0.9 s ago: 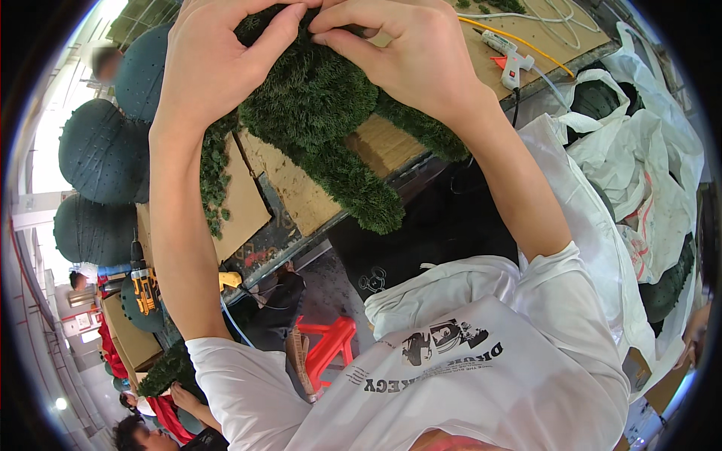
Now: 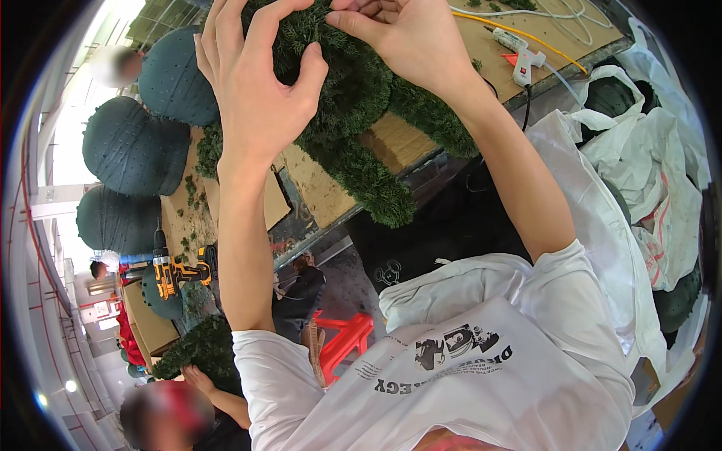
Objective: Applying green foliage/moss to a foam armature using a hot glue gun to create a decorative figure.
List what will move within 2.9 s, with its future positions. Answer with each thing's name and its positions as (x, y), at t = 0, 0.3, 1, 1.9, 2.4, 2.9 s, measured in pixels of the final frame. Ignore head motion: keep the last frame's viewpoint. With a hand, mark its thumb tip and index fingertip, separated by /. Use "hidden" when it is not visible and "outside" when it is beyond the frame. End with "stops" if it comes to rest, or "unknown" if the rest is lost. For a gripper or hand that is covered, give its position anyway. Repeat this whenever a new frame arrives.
left hand: (306, 43)/(301, 3) (297, 41)/(293, 1) (287, 45)/(292, 7) outside outside outside
right hand: (334, 13)/(344, 11) (335, 14)/(346, 12) (333, 24)/(344, 10) (328, 27)/(346, 9) (334, 27)/(349, 8) (333, 18)/outside

